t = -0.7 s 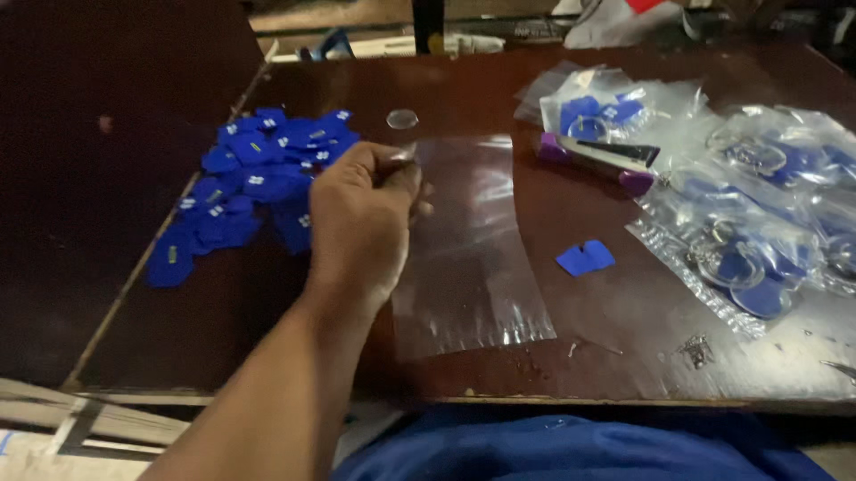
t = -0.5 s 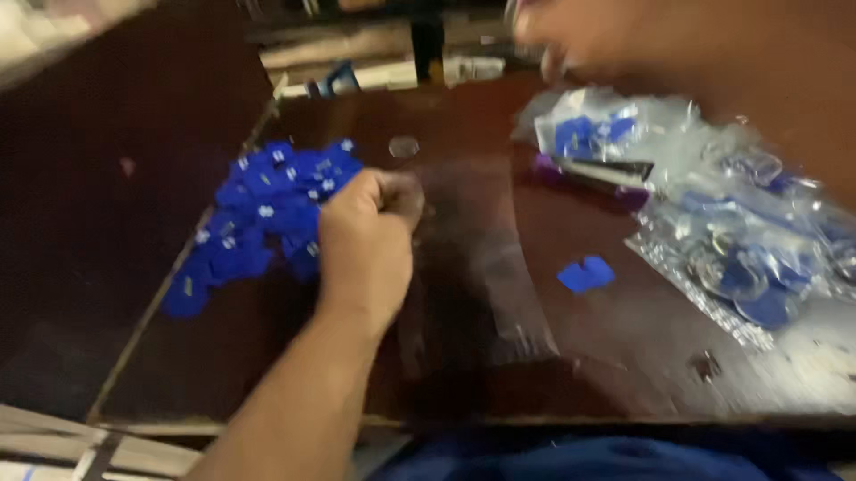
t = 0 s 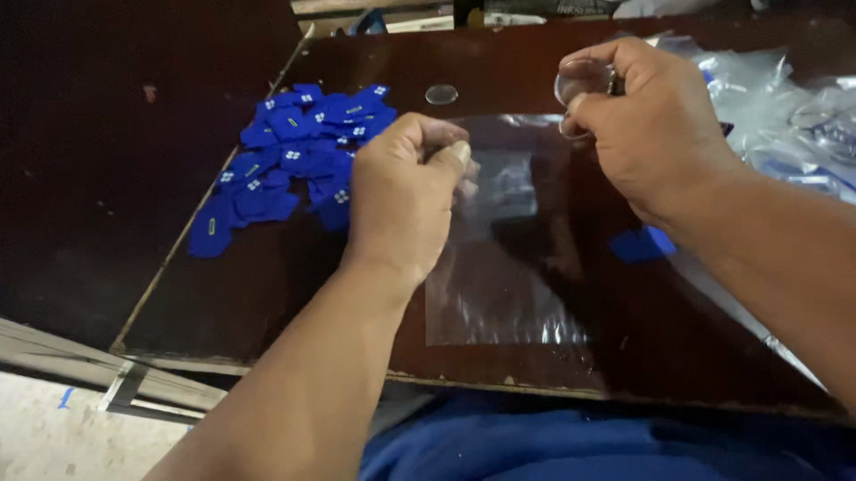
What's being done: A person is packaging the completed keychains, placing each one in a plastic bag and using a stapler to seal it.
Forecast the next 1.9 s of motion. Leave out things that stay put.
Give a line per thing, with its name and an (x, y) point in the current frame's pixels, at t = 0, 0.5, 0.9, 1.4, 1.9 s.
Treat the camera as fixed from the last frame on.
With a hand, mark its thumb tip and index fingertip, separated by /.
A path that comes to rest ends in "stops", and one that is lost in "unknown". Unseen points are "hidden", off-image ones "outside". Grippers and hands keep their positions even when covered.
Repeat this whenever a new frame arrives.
empty clear plastic bag: (506, 230) (516, 241) (515, 231) (526, 235) (515, 242)
clear round keychain with metal ring: (583, 88) (516, 75) (584, 70) (583, 73) (585, 101)
left hand: (464, 146)/(467, 147) (473, 152)/(477, 158) (468, 144)/(473, 150) (483, 152)/(490, 151) (478, 154)/(483, 158)
right hand: (567, 97)/(561, 74) (522, 77)/(505, 70) (589, 59)/(576, 65) (597, 49)/(583, 58) (585, 92)/(596, 82)

